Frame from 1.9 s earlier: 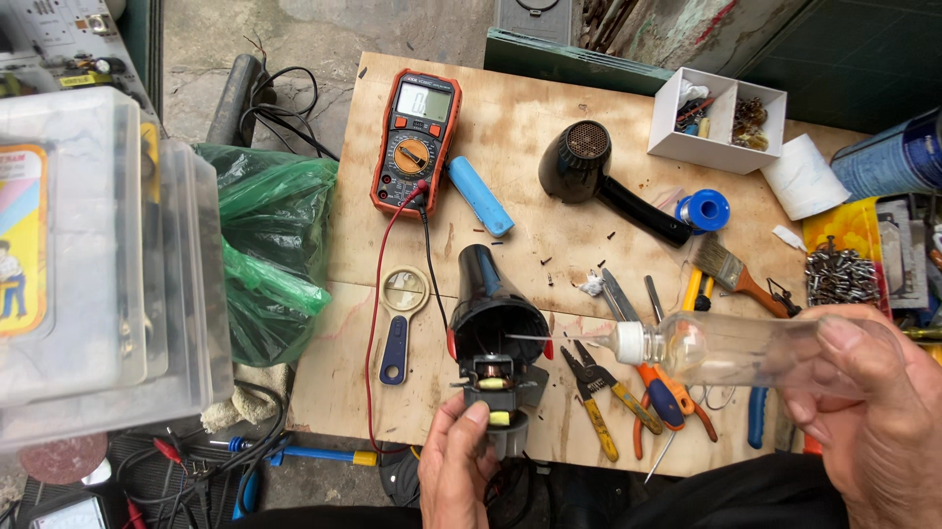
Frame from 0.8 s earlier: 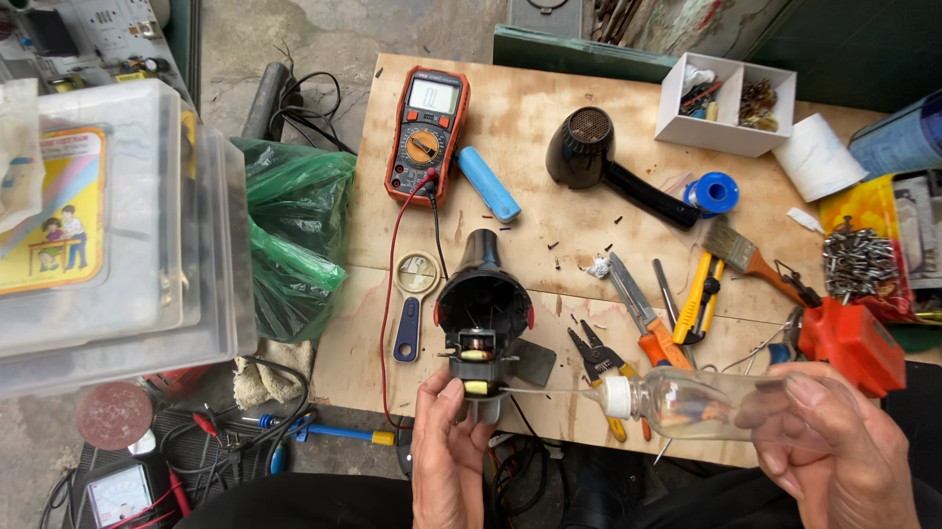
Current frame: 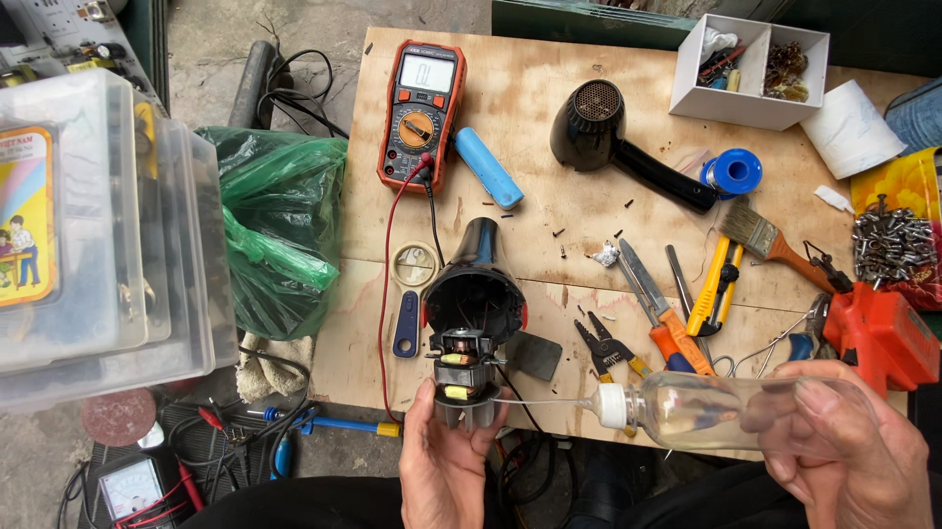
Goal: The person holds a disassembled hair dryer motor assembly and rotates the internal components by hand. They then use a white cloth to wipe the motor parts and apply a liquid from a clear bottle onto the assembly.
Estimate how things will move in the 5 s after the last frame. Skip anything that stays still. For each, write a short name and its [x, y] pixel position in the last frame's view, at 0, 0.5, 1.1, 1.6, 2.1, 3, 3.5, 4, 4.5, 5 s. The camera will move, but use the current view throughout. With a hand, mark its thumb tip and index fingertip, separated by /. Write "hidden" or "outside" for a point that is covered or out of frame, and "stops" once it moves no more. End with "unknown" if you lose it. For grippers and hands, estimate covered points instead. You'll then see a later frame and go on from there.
black hair dryer motor assembly: [469, 331] [472, 329] [484, 334] [496, 332] [497, 330] [499, 330] [498, 329] [504, 327] [516, 331] [523, 343]
clear plastic bottle with needle tip: [709, 413] [705, 413] [705, 408] [709, 377] [694, 361] [694, 362] [741, 299] [633, 184] [592, 196] [592, 196]
left hand: [425, 388]/[451, 360] [430, 386]/[458, 362] [447, 394]/[461, 363] [459, 393]/[467, 361] [463, 392]/[467, 364] [462, 392]/[466, 365] [462, 391]/[466, 363] [468, 388]/[472, 360] [485, 393]/[491, 360] [513, 410]/[520, 380]
right hand: [806, 388]/[771, 381] [802, 388]/[769, 382] [807, 382]/[764, 387] [819, 358]/[793, 387] [792, 337]/[768, 360] [788, 339]/[772, 362] [778, 393]/[721, 324] [587, 231]/[628, 193] [615, 236]/[646, 204] [532, 418]/[556, 366]

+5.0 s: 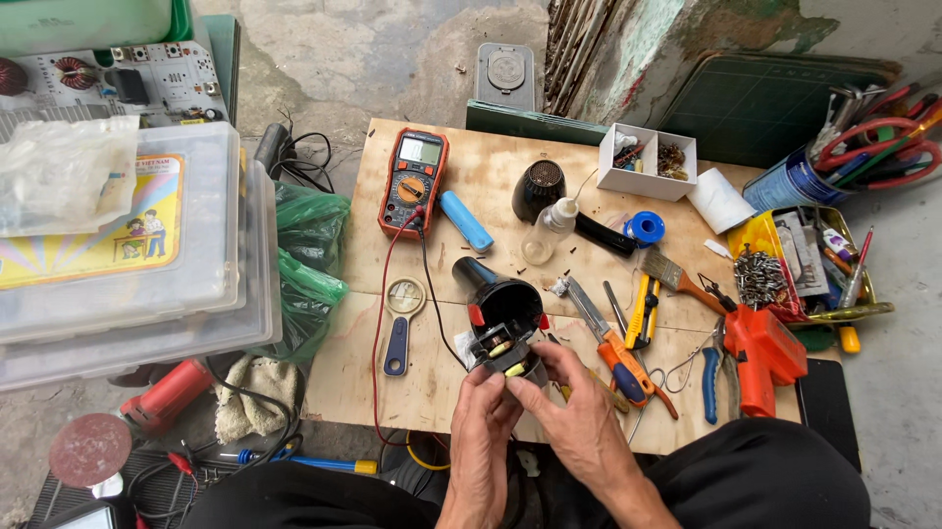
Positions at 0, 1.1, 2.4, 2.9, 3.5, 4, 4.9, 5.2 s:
black hair dryer motor assembly: [503, 329] [511, 331] [509, 332] [492, 328] [488, 326] [491, 318] [470, 321] [468, 322]
clear plastic bottle with needle tip: [548, 232] [548, 232] [548, 232] [548, 232] [548, 232] [548, 232] [551, 222] [564, 221]
left hand: [497, 378]/[501, 362] [510, 367]/[513, 358] [501, 364]/[511, 353] [480, 369]/[494, 354] [464, 357]/[458, 344] [499, 332]/[463, 336] [476, 333]/[444, 334] [483, 347]/[441, 343]
right hand: [512, 382]/[527, 350] [576, 370]/[556, 349] [537, 376]/[541, 349] [510, 382]/[525, 341] [503, 391]/[514, 357] [510, 390]/[500, 379] [531, 235]/[575, 207] [538, 231]/[564, 215]

